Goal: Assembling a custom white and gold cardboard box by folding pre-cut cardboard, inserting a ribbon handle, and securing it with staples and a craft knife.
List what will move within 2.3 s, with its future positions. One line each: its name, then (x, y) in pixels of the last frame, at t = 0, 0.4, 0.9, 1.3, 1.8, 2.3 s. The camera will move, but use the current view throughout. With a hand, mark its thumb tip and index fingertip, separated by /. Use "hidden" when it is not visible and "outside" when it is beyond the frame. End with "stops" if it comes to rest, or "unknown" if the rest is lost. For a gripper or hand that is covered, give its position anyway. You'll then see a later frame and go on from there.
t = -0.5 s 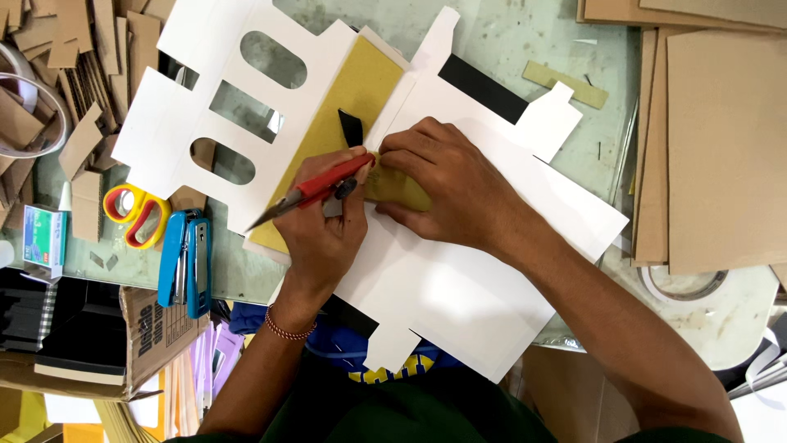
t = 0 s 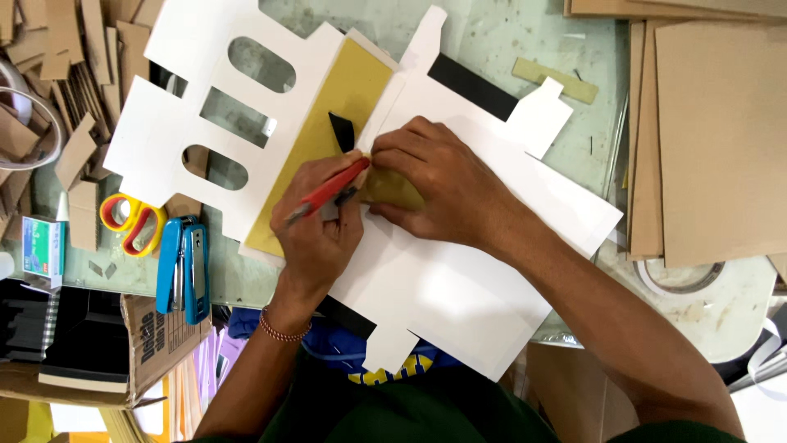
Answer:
red craft knife: (327, 191) (322, 197) (329, 197) (318, 194) (323, 199) (354, 190)
left hand: (362, 173)/(354, 163) (367, 175)/(354, 163) (370, 175)/(358, 166) (365, 173)/(353, 164) (374, 174)/(361, 165) (378, 192)/(372, 168)

